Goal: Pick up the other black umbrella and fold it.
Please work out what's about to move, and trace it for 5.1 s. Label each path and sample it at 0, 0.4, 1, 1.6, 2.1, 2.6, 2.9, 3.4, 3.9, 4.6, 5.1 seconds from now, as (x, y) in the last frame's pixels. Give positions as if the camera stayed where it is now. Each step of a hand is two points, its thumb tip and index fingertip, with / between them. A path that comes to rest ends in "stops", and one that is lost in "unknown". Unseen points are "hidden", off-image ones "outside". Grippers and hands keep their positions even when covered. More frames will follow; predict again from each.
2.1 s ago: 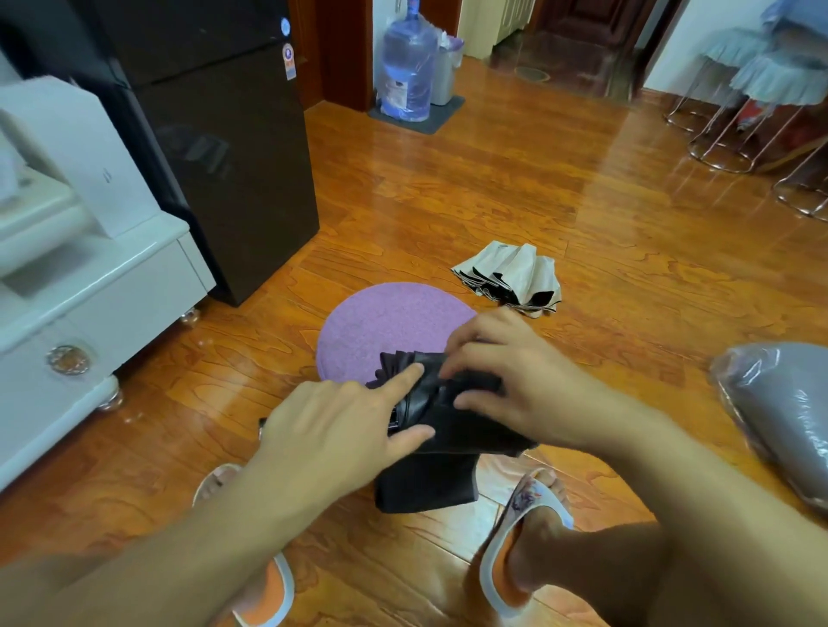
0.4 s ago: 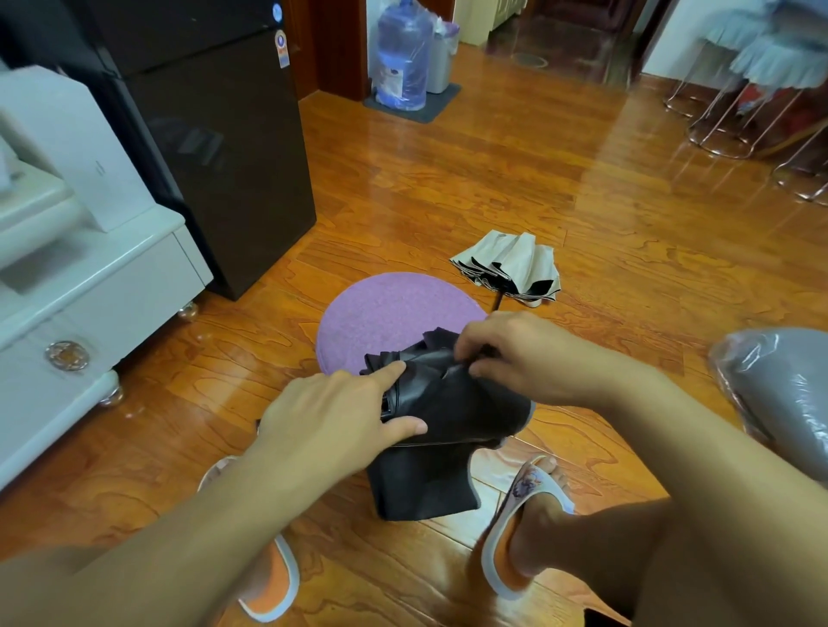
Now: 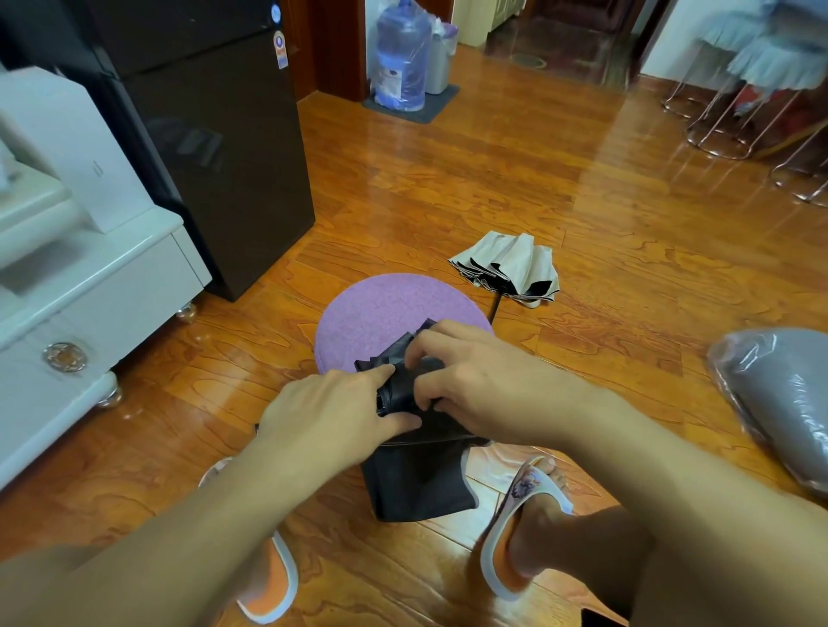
black folding umbrella with pale green handle: (404, 393) (411, 389) (414, 383) (414, 380) (420, 387) (434, 395) (438, 421) (420, 424) (425, 438) (433, 442) (444, 443)
left hand: (423, 411)/(397, 354) (416, 382)/(399, 361) (426, 386)/(409, 363) (419, 376)/(386, 376) (399, 362)/(378, 374) (444, 413)/(418, 353) (439, 412)/(414, 378) (442, 433)/(424, 383) (443, 454)/(420, 407) (436, 458)/(423, 398) (425, 466)/(427, 393)
right hand: (436, 407)/(428, 409) (433, 376)/(433, 374) (435, 368)/(436, 377) (435, 379)/(432, 391) (443, 383)/(423, 337) (452, 350)/(468, 363) (439, 389)/(430, 373) (432, 423)/(419, 412) (443, 445)/(424, 436) (436, 426)/(431, 413) (437, 399)/(437, 401)

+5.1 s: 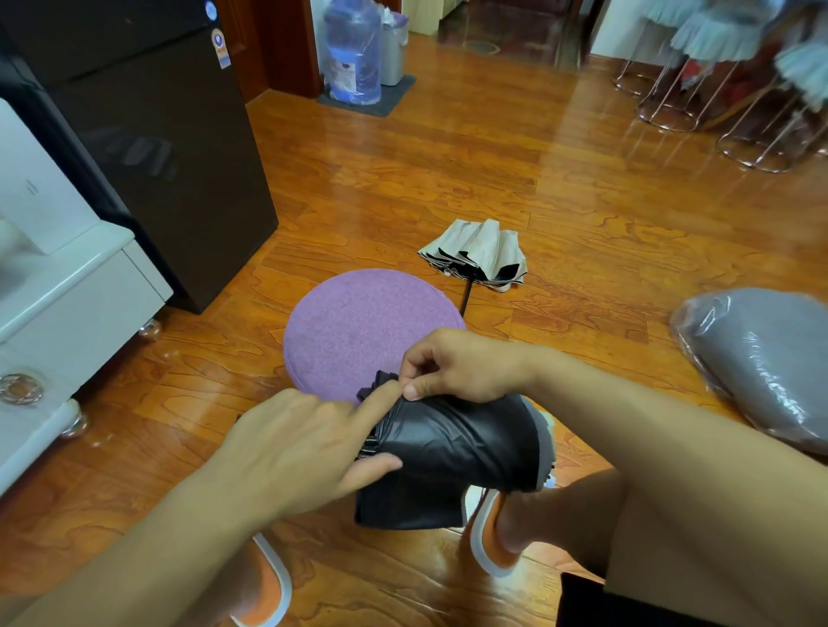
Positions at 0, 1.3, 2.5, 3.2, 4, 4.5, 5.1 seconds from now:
black folding umbrella with pale green handle: (414, 433) (360, 385) (379, 342) (401, 374) (382, 404) (385, 398) (373, 427)
left hand: (395, 458)/(394, 385) (306, 404)/(318, 361) (321, 408)/(294, 387) (404, 404)/(388, 329) (366, 425)/(351, 395) (336, 416)/(363, 341) (367, 474)/(364, 430)
right hand: (405, 391)/(405, 393) (460, 293)/(435, 345) (454, 350)/(449, 306) (458, 380)/(461, 350) (437, 413)/(437, 370) (432, 411)/(448, 384) (432, 418)/(438, 372)

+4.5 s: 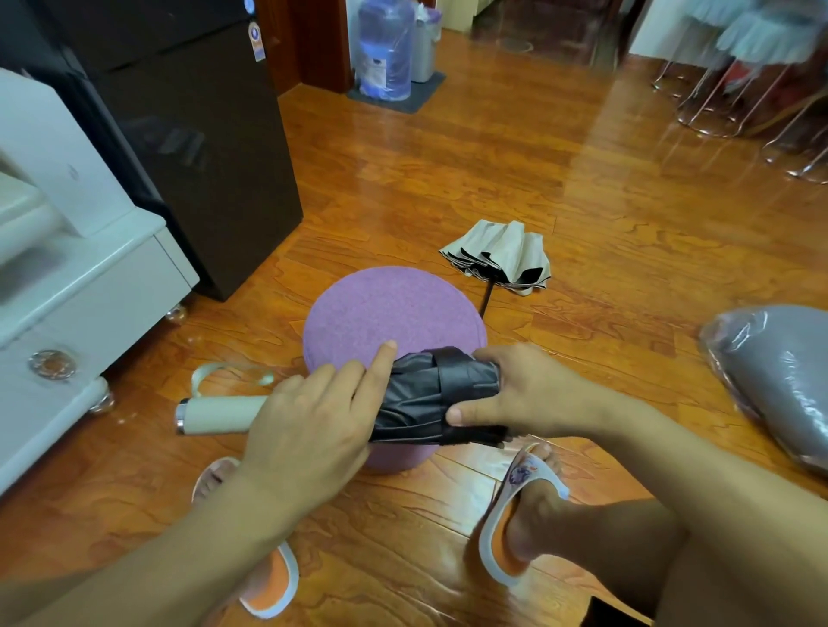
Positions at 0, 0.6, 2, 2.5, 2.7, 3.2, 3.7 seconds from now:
black folding umbrella with pale green handle: (401, 398) (387, 427) (403, 454) (395, 439) (391, 434) (383, 420) (381, 363)
left hand: (351, 413)/(382, 340) (379, 474)/(379, 429) (403, 494)/(417, 408) unknown
right hand: (449, 416)/(466, 388) (448, 422)/(456, 376) (463, 402)/(487, 405) unknown

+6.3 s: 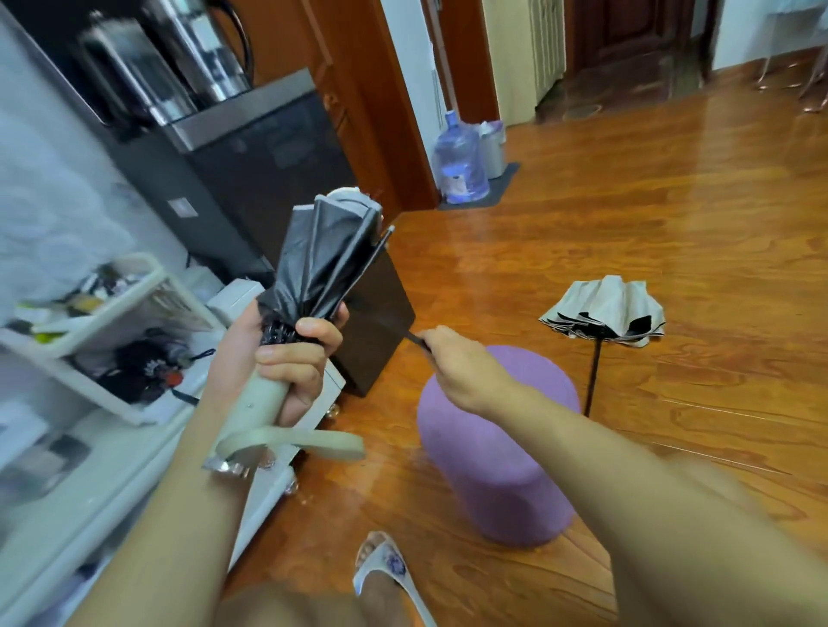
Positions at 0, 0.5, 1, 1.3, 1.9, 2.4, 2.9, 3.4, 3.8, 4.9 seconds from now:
black folding umbrella with pale green handle: (308, 287) (369, 366) (450, 471) (446, 460) (478, 481) (463, 467) (477, 491) (488, 525) (492, 538) (475, 515)

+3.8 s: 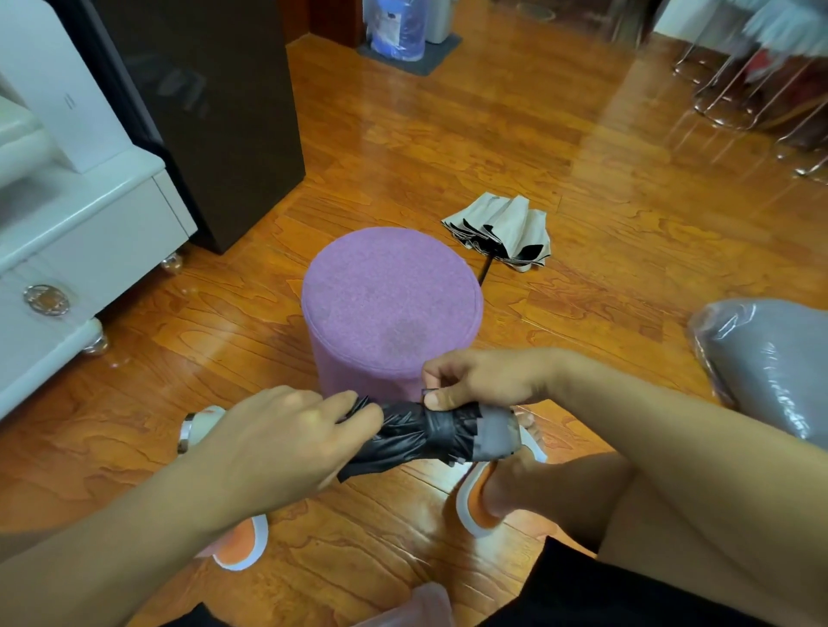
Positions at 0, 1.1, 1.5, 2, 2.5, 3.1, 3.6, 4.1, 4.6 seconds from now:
black folding umbrella with pale green handle: (391, 433) (372, 406) (395, 310) (405, 357) (390, 375) (359, 418) (392, 361) (408, 329) (369, 293)
left hand: (349, 431)/(346, 425) (359, 383)/(348, 381) (393, 380)/(402, 353) (386, 370)/(386, 345) (355, 395)/(354, 377) (372, 464)/(355, 451) (433, 402)/(415, 409) (438, 330)/(431, 367) (392, 299)/(395, 346)
right hand: (425, 400)/(439, 401) (424, 432)/(403, 357) (465, 337)/(468, 313) (448, 370)/(447, 348) (447, 383)/(449, 355) (450, 347)/(458, 310) (382, 251)/(448, 215) (419, 224)/(430, 217) (366, 209)/(339, 241)

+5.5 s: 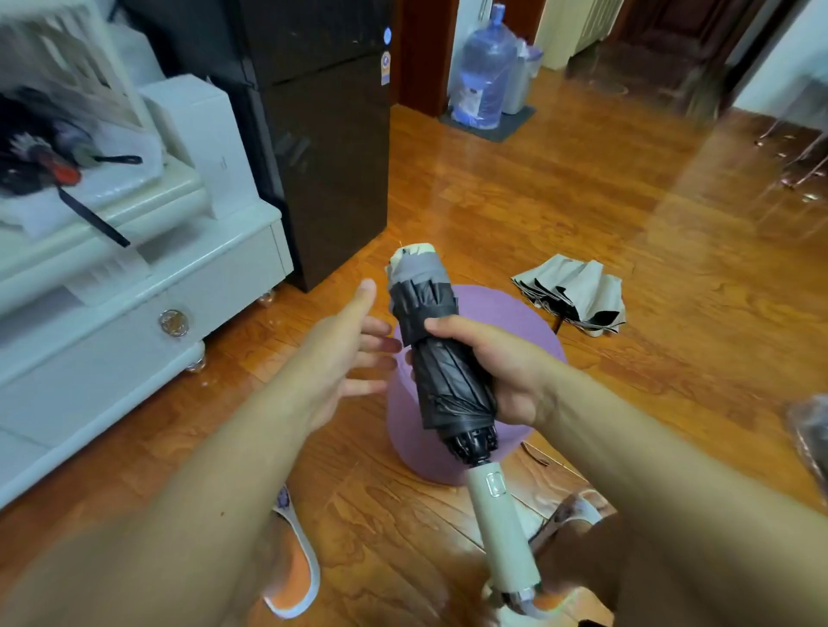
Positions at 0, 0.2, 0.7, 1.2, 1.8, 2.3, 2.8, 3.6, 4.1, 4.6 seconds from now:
black folding umbrella with pale green handle: (453, 388) (398, 371) (282, 335) (286, 331) (261, 321) (237, 283) (217, 246) (211, 268) (227, 265) (235, 273)
left hand: (375, 285)/(405, 336) (372, 265)/(395, 283) (232, 241)/(256, 262) (227, 250)/(237, 269) (185, 238)/(215, 264) (191, 220)/(239, 247) (185, 242)/(224, 220) (172, 227)/(206, 233) (222, 235)/(226, 228) (229, 240)/(236, 237)
right hand: (423, 328)/(408, 348) (349, 312)/(337, 345) (315, 332)/(311, 331) (329, 331)/(334, 349) (330, 325)/(329, 333) (259, 344)/(289, 345) (259, 318)/(282, 308) (255, 280)/(243, 264) (262, 252)/(253, 249) (268, 256)/(273, 274)

